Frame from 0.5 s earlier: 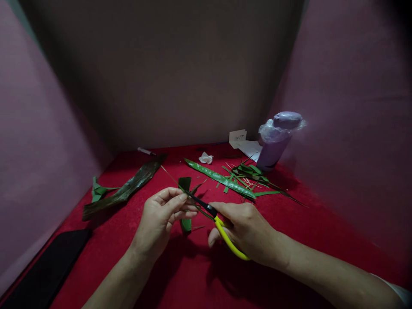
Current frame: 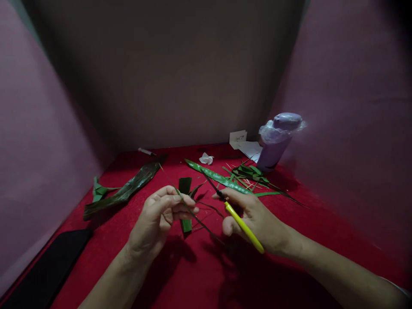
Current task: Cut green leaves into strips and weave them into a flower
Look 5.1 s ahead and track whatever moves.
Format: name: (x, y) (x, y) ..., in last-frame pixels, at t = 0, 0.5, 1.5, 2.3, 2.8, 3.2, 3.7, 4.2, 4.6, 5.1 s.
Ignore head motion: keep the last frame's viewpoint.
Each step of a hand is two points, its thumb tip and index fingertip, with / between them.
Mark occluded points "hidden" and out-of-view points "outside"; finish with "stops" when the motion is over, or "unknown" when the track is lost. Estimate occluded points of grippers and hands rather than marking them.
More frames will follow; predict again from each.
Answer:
scissors with yellow and red handles: (229, 207) (245, 182) (242, 184) (246, 176) (237, 179) (228, 194) (224, 212) (221, 220) stops
thin leaf midrib: (192, 214) (189, 237) (195, 246) (196, 227) (150, 185) (127, 180) (195, 235) (204, 246) (207, 246) (210, 246)
left hand: (181, 196)/(180, 201) (203, 216)/(200, 222) (210, 223)/(205, 226) (202, 216)/(206, 213) (170, 186)/(178, 187) (133, 176)/(139, 172) (191, 198)/(193, 200) (201, 204)/(204, 211) (203, 205)/(206, 214) (203, 205)/(204, 211)
right hand: (216, 223)/(217, 208) (228, 187)/(227, 173) (225, 195)/(228, 176) (233, 180)/(235, 170) (228, 189)/(229, 177) (222, 208)/(219, 194) (211, 227)/(213, 210) (206, 241)/(212, 211) (205, 241)/(211, 211) (206, 243)/(212, 215)

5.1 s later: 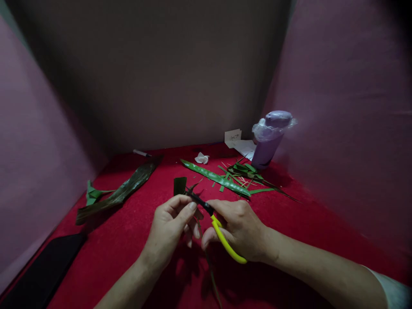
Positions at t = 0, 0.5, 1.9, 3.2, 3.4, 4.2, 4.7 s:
scissors with yellow and red handles: (214, 220) (213, 223) (214, 222) (214, 218) (214, 218) (213, 220) (221, 195)
thin leaf midrib: (204, 244) (204, 237) (206, 236) (204, 236) (205, 235) (209, 230) (215, 242)
left hand: (197, 203)/(198, 209) (193, 204)/(193, 206) (192, 206)/(196, 207) (193, 201)/(192, 203) (195, 202)/(194, 206) (196, 205)/(196, 205) (192, 199)/(193, 204)
right hand: (200, 241)/(207, 213) (197, 260)/(205, 218) (201, 256)/(213, 223) (200, 253)/(210, 214) (201, 249)/(212, 216) (199, 242)/(213, 219) (211, 204)/(217, 187)

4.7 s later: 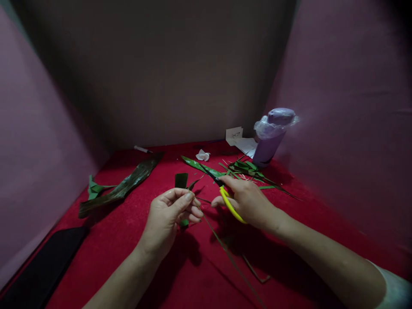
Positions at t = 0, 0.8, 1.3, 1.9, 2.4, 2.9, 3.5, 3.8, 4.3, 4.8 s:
scissors with yellow and red handles: (223, 191) (222, 192) (216, 183) stops
thin leaf midrib: (216, 235) (206, 247) (208, 234) (242, 208) (231, 192) (215, 163) (224, 157) (232, 163) (206, 179) (193, 175)
tied bundle of green leaf strips: (182, 195) (182, 195) (182, 195) (182, 195) (182, 191) (181, 189) (182, 159) (185, 161) (179, 202) (183, 202)
long thin leaf offcut: (245, 257) (245, 257) (245, 257) (245, 257) (245, 257) (201, 237) (162, 219) (133, 195) stops
left hand: (194, 194)/(194, 199) (186, 192)/(184, 191) (182, 189)/(180, 190) (171, 180)/(165, 176) (185, 183)/(182, 190) (178, 181)/(183, 187) (161, 188)/(161, 175) (156, 174)/(160, 170) (181, 187)/(184, 191) (183, 186)/(183, 192)
right hand: (212, 199)/(218, 183) (226, 196)/(220, 185) (187, 213)/(194, 220) (201, 172)/(209, 179) (201, 159)/(204, 168) (200, 160)/(197, 160) (205, 155)/(210, 157) (208, 169)/(215, 169) (196, 185)/(198, 190) (191, 180)/(191, 192)

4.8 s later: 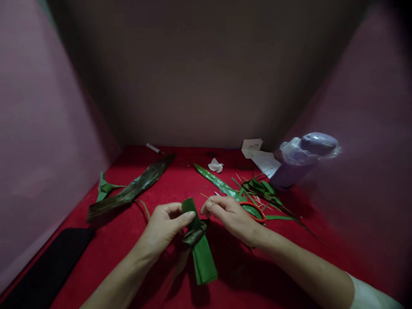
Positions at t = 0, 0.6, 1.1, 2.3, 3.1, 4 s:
thin leaf midrib: (209, 198) (201, 201) (206, 199) (204, 197) (204, 197) hidden
right hand: (206, 205)/(204, 218) (202, 216)/(205, 222) (198, 214)/(201, 218) (200, 213)/(208, 218) (197, 214)/(202, 217) (201, 215)/(206, 216)

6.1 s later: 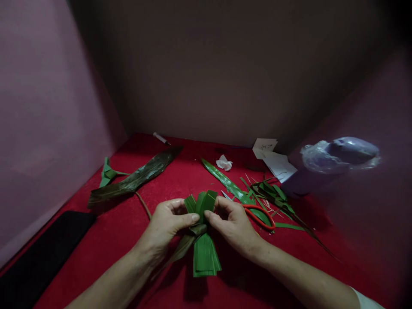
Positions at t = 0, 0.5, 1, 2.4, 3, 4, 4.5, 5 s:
thin leaf midrib: hidden (215, 197) (217, 194) (208, 200) (208, 207) (210, 208) (207, 207) (205, 209)
tied bundle of green leaf strips: (200, 229) (201, 227) (198, 227) (191, 217) (191, 218) (195, 223) (195, 227) (195, 228)
left hand: (202, 216)/(203, 208) (204, 214)/(207, 206) (201, 212)/(202, 209) (194, 204)/(192, 202) (195, 204)/(190, 203) (198, 207)/(198, 202) (199, 209)/(198, 208) (198, 211)/(198, 207)
right hand: (207, 212)/(209, 219) (208, 212)/(209, 218) (209, 210)/(215, 214) (217, 205)/(214, 210) (215, 211)/(214, 216) (216, 214)/(207, 213) stops

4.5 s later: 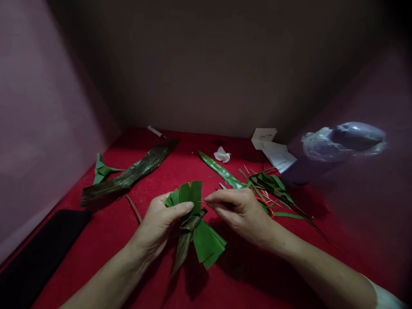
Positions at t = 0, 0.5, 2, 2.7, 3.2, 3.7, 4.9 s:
thin leaf midrib: (204, 201) (202, 202) (203, 205) (205, 208) (204, 208) (200, 209) (199, 204)
tied bundle of green leaf strips: (192, 221) (191, 222) (194, 226) (194, 229) (193, 228) (195, 230) (197, 222)
left hand: (195, 204)/(195, 202) (194, 206)/(195, 202) (198, 209)/(199, 205) (201, 210)/(202, 203) (199, 209)/(200, 203) (202, 213)/(203, 205) (196, 204)/(200, 200)
right hand: (214, 206)/(205, 208) (213, 207)/(204, 209) (208, 208)/(207, 211) (203, 208)/(209, 207) (205, 206)/(210, 210) (200, 211)/(205, 210) (204, 204)/(208, 209)

